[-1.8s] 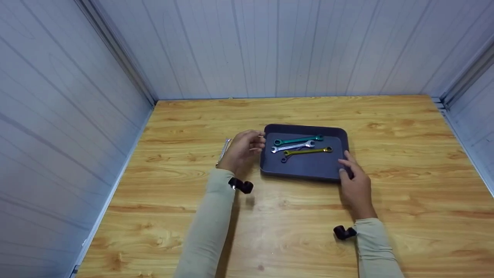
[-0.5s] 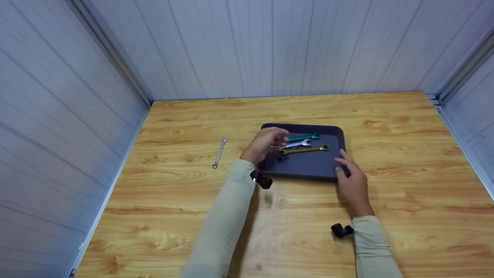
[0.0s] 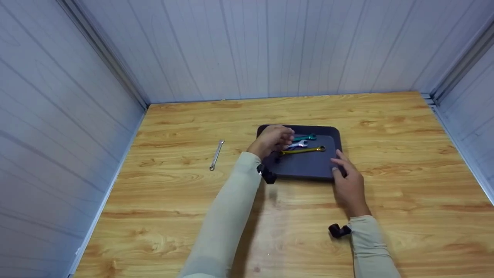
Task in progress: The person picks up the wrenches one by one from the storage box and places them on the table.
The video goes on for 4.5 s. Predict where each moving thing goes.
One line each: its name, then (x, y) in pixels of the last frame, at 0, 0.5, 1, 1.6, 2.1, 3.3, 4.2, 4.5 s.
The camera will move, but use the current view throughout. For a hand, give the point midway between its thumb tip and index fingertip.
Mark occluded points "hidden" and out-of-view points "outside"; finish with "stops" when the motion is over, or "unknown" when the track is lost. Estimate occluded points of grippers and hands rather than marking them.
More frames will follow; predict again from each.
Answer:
left hand: (290, 130) (298, 133) (299, 138) (297, 144) (299, 146) (293, 154) stops

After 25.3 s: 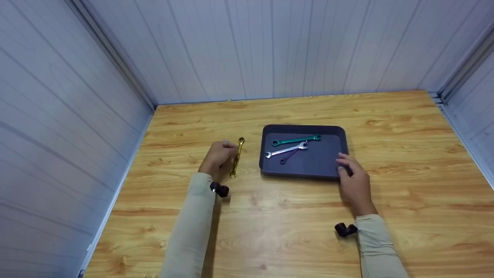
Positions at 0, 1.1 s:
left hand: (235, 150) (249, 146)

